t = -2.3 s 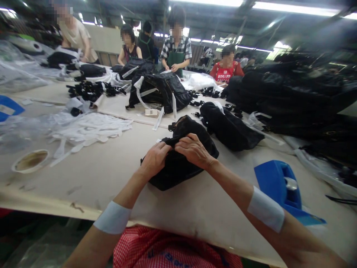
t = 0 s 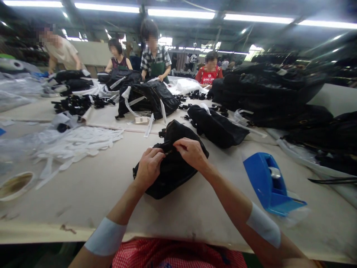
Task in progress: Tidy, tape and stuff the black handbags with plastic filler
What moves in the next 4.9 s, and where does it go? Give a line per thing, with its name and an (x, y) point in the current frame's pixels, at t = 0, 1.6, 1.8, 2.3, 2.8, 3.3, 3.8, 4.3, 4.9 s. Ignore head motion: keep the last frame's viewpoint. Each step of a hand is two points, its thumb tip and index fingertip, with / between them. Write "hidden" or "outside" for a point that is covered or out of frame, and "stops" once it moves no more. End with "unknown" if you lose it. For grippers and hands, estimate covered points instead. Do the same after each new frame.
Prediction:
black handbag with white-wrapped strap and zipper pull: (170, 161) (176, 183) (182, 205) (179, 200) (178, 164) (172, 163) stops
left hand: (162, 157)/(166, 159) (158, 181)/(160, 177) (145, 203)/(148, 195) (159, 180)/(160, 176) (146, 137)/(140, 133) (124, 182)/(130, 187) (144, 192)/(149, 182) (145, 188)/(149, 188) (142, 196)/(154, 188)
right hand: (178, 145)/(173, 148) (208, 174)/(208, 175) (220, 219)/(217, 221) (203, 201)/(195, 192) unknown

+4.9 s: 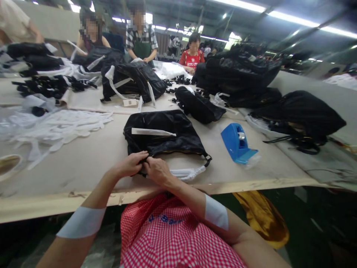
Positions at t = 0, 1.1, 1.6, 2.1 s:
clear plastic air-cushion sheet: hidden outside outside (105, 173)
left hand: (142, 162)/(152, 157) outside outside (168, 196)/(166, 180)

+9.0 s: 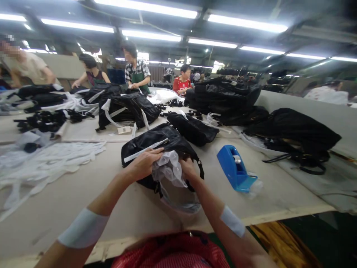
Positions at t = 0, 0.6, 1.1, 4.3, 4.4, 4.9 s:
black handbag with white-wrapped strap and zipper pull: (159, 151) (159, 149) (150, 155) (142, 150) (144, 151) (146, 153)
clear plastic air-cushion sheet: (169, 170) (161, 167) hidden hidden hidden hidden
left hand: (154, 161)/(167, 158) (147, 159)/(164, 152) (139, 163)/(151, 160) (133, 177)/(136, 171) (124, 185)/(119, 176) (126, 198)/(121, 177)
right hand: (180, 161)/(180, 150) (165, 164)/(157, 161) unknown

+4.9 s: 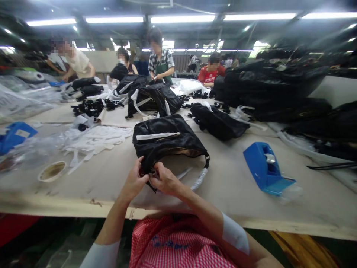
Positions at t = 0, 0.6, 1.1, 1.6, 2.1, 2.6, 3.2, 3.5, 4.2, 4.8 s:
black handbag with white-wrapped strap and zipper pull: (167, 139) (169, 144) (175, 143) (172, 149) (170, 149) (171, 150) (173, 147) (173, 147) (173, 148) (170, 149)
left hand: (149, 174)/(145, 157) (155, 180)/(153, 176) (178, 169)/(179, 169) (204, 160)/(204, 161) (204, 156)/(204, 159) (208, 157)/(206, 160) (212, 160)/(214, 162) (211, 162)/(210, 166) (209, 163)/(214, 164) (208, 164)/(213, 164)
right hand: (151, 177)/(151, 170) (177, 159)/(177, 162) (206, 157)/(204, 160) (209, 162)/(207, 166) (218, 159)/(216, 162) (219, 160)/(217, 164) (230, 167)/(231, 156) unknown

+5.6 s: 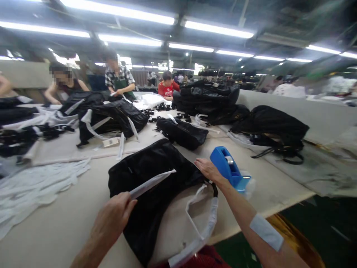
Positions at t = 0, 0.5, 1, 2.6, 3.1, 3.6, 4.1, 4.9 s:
black handbag with white-wrapped strap and zipper pull: (153, 190) (155, 185) (109, 103) hidden (112, 105) stops
black handbag with gold logo: (182, 133) (182, 133) (182, 133) (128, 149) (148, 178) (162, 203) (153, 196) hidden
left hand: (134, 201)/(130, 210) (109, 202)/(111, 197) (96, 121)/(92, 124) (88, 223)/(88, 211) (106, 158)/(107, 146) (138, 199)/(133, 194) (149, 167)/(151, 161) unknown
right hand: (196, 162)/(194, 162) (175, 162)/(172, 166) (170, 114)/(174, 113) unknown

